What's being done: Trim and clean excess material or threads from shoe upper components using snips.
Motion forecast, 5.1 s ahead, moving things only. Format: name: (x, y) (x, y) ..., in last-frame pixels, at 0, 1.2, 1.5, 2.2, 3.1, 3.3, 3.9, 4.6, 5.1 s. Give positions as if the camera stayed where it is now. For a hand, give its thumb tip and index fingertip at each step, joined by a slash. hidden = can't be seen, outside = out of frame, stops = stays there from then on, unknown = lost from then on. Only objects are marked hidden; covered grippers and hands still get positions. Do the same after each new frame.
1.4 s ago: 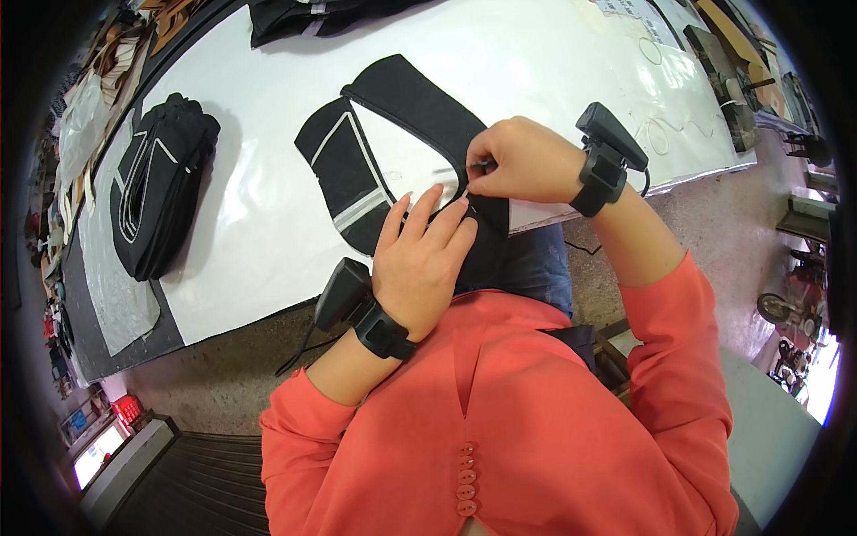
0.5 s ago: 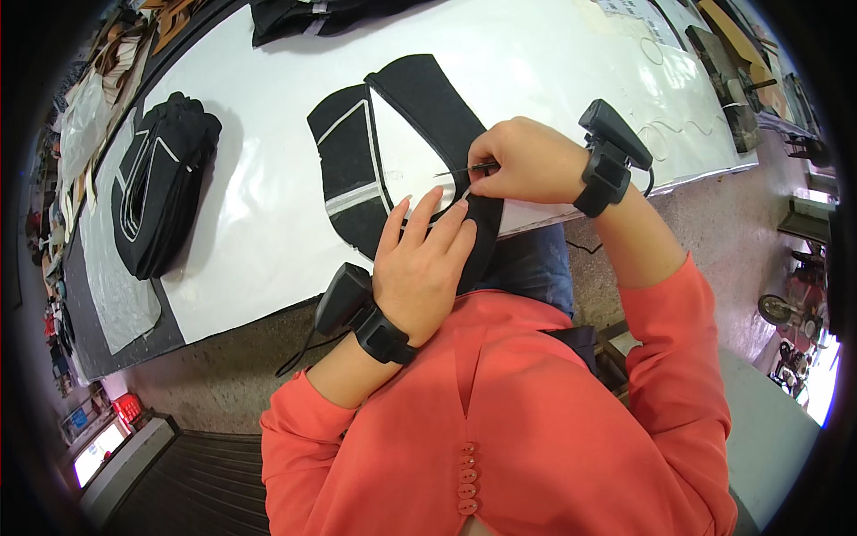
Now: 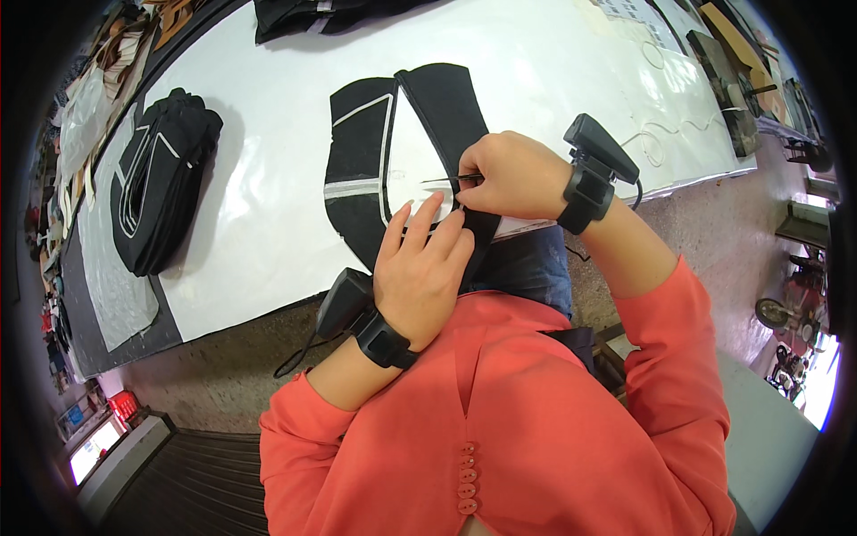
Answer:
black shoe upper with white trim: (408, 181) (411, 185) (416, 188) (415, 187) (417, 191) stops
thread snips: (455, 180) (457, 168) (455, 186) (452, 167) (474, 162) (466, 156) (475, 159) (475, 149) (493, 127)
thin white tape strip: (649, 134) (645, 128) (643, 136) (647, 137) (656, 123) (654, 126) (656, 124) stops
left hand: (448, 249)/(463, 229) (447, 259)/(459, 242) (448, 261)/(462, 240) (450, 260)/(462, 240) (449, 257)/(461, 241) (449, 257)/(463, 239) (451, 252)/(465, 234) (463, 228)/(473, 210) (465, 221)/(475, 206)
right hand: (474, 194)/(476, 188) (468, 184)/(473, 174) (472, 199)/(475, 193) (469, 181)/(471, 172) (479, 181)/(486, 169) (468, 172)/(474, 161) (484, 179)/(490, 170) (479, 168)/(485, 157) (489, 146)/(495, 140)

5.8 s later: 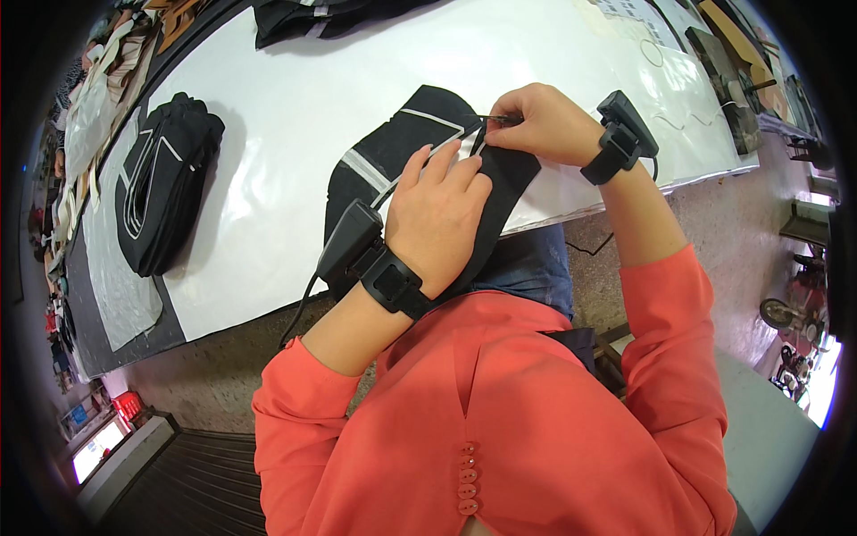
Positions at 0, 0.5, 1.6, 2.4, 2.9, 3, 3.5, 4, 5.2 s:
black shoe upper with white trim: (426, 190) (427, 190) (423, 190) (422, 192) (422, 200) (423, 201) (415, 202) (264, 184) (151, 192)
thread snips: (501, 119) (511, 137) (551, 202) (544, 178) (543, 176) (537, 174) (490, 191) (525, 196) (493, 182)
thin white tape strip: (663, 117) (631, 115) (607, 128) (609, 112) stops
left hand: (467, 196)/(481, 181) (469, 191)/(481, 173) (481, 193)/(497, 157) (488, 202)/(501, 161) (449, 215)/(454, 158) (385, 230)/(382, 192) (340, 301)/(351, 306) (157, 202)/(156, 191) (333, 17)/(327, 6)
right hand: (495, 138)/(496, 131) (514, 141)/(511, 131) (537, 214)/(568, 202) (539, 179)/(557, 183) (526, 176)/(532, 173) (520, 180)/(530, 177) (492, 199)/(507, 194) (506, 193)/(513, 189) (488, 189)/(489, 172)

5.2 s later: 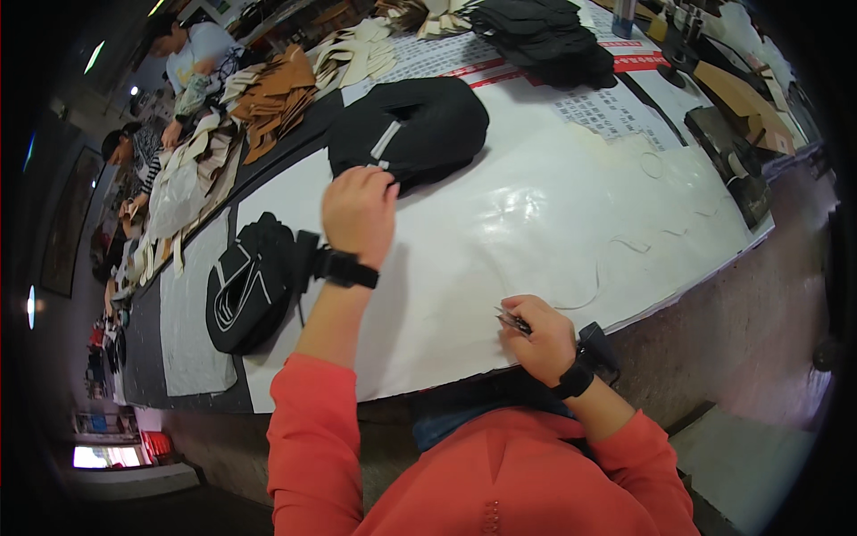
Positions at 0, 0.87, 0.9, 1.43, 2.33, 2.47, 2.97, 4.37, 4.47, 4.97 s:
black shoe upper with grey stripe: (406, 127) (411, 127) (410, 127) (350, 94) (470, 294) (471, 292) (468, 293) stops
thread snips: (514, 320) (505, 333) (504, 332) (502, 326) (586, 297) (577, 292) (529, 288) (523, 335) (544, 302) (671, 174)
thin white tape strip: (616, 244) (616, 244) (616, 244) (616, 244) (629, 248) (628, 241) (615, 258) (450, 355) (457, 334) (502, 236)
left hand: (390, 188)/(384, 179) (430, 168)/(426, 146) (432, 164)/(425, 144) (309, 116)/(313, 119) (462, 371)/(473, 350) (475, 371)/(483, 349) (474, 359)/(473, 332) (247, 413)/(247, 412) (246, 409)/(247, 409) (316, 341)/(313, 334)
right hand: (511, 326)/(511, 313) (505, 337)/(511, 328) (505, 337)/(511, 327) (500, 331)/(506, 324) (586, 306)/(590, 295) (588, 300)/(588, 293) (531, 296)/(536, 283) (519, 353)/(517, 339) (539, 321)/(538, 308) (650, 179)/(651, 176)

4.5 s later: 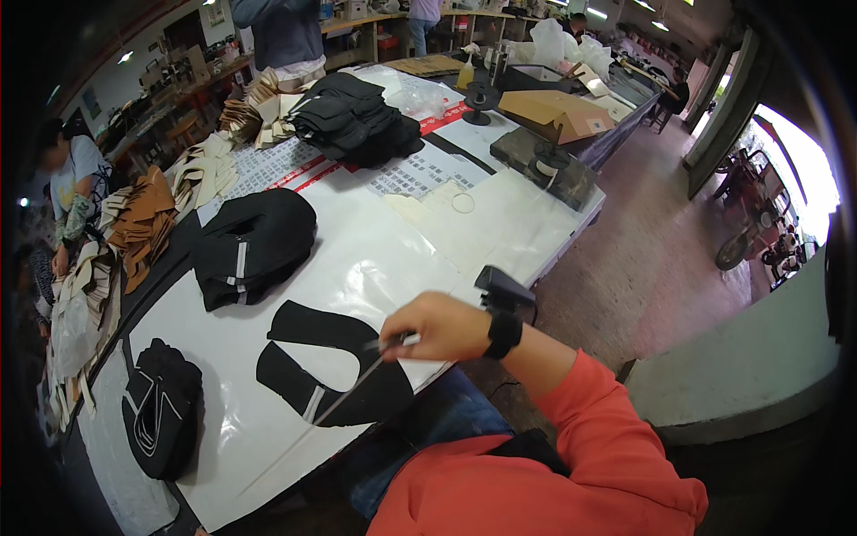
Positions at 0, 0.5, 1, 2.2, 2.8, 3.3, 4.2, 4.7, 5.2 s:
thread snips: (391, 342) (466, 203) (448, 136) (447, 90) (626, 199) hidden hidden hidden hidden
thin white tape strip: (341, 399) (344, 304) (423, 294) (425, 316) (418, 280) (412, 268) (384, 270) (374, 263) (367, 269)
clear plastic bag: (419, 96) (419, 96) (419, 96) (437, 87) (589, 150) (584, 271) (493, 296) hidden hidden
left hand: (200, 529)/(200, 530) (230, 441)/(225, 436) (336, 426)/(332, 423) (333, 424)/(332, 420) (325, 420)/(321, 417) (315, 419)/(308, 414) (316, 423)/(305, 419) (316, 420)/(311, 424) (313, 427)/(314, 433)
right hand: (393, 358)/(388, 348) (448, 215)/(451, 211) (460, 139)/(447, 129) (454, 98)/(455, 73) (625, 207)/(639, 183) (564, 322)/(565, 319) (463, 303)/(462, 300) (490, 283)/(491, 278) (465, 297)/(468, 294)

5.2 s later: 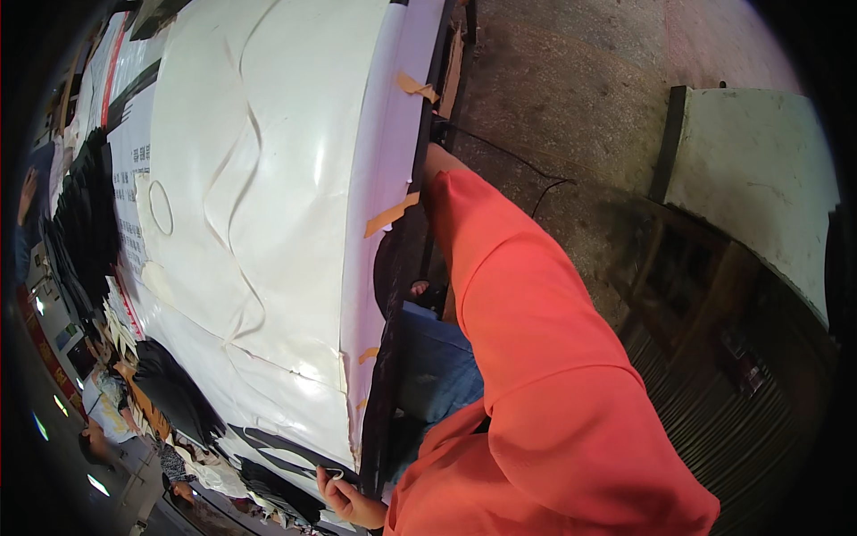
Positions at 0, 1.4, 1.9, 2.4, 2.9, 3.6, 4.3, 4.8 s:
black shoe upper with grey stripe: (292, 453) (292, 453) (292, 453) (292, 453) (292, 453) (309, 446) (323, 453) (327, 447)
thread snips: hidden hidden (435, 123) (369, 327) (330, 496) (259, 480) (224, 455) (258, 442)
thin white tape strip: (241, 275) (214, 279) (229, 298) (234, 400) (242, 437) (301, 488) (274, 475) (284, 449)
left hand: (334, 481)/(340, 478) (320, 470)/(317, 457) (306, 475)/(307, 462) (329, 501)/(325, 499) (336, 498)/(331, 497) (354, 470)/(331, 469) (376, 478)/(347, 476) (368, 470)/(337, 469)
right hand: (394, 119)/(396, 110) (415, 147)/(416, 142) (440, 126)/(445, 122) (293, 496)/(276, 482) (345, 505)/(329, 495) (275, 488)/(278, 478) (244, 465)/(248, 451) (276, 453)/(274, 436)

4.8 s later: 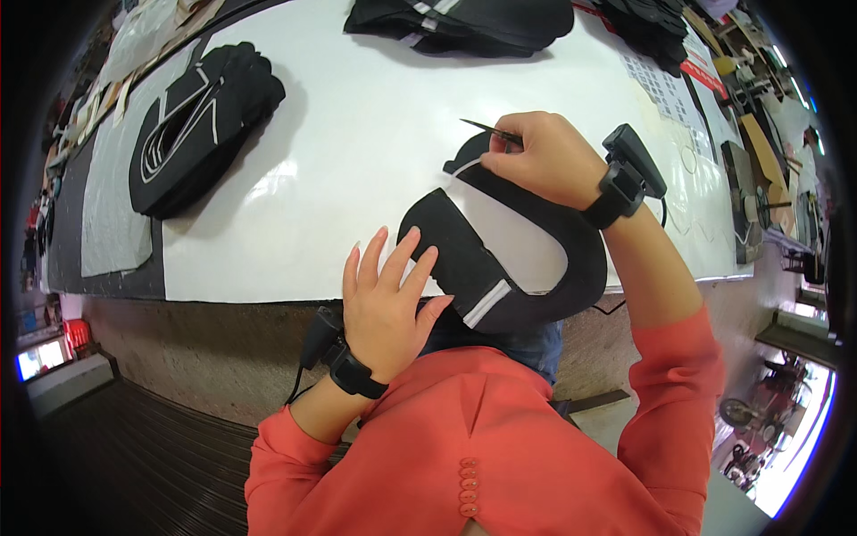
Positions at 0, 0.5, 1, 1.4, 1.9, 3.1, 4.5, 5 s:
black shoe upper with grey stripe: (506, 239) (504, 241) (501, 242) (503, 242) (505, 245) (514, 241) (522, 204) (478, 216)
thread snips: (495, 133) (451, 188) (443, 196) (454, 173) (445, 169) (470, 299) (593, 135) (622, 225)
thin white tape strip: (469, 166) (443, 238) (440, 240) (445, 228) (451, 217) (567, 217) (548, 200) (532, 238)
left hand: (437, 294)/(430, 248) (429, 291)/(414, 252) (431, 294)/(423, 251) (433, 293)/(434, 249) (432, 258)/(447, 237) (432, 254)/(453, 228) (465, 286)/(458, 228) (446, 299)/(432, 247)
right hand: (492, 163)/(501, 160) (457, 219)/(468, 213) (452, 225)/(465, 220) (460, 210)/(468, 200) (456, 202)/(467, 186) (483, 309)/(485, 259) (587, 149)/(602, 140) (596, 257)/(600, 235)

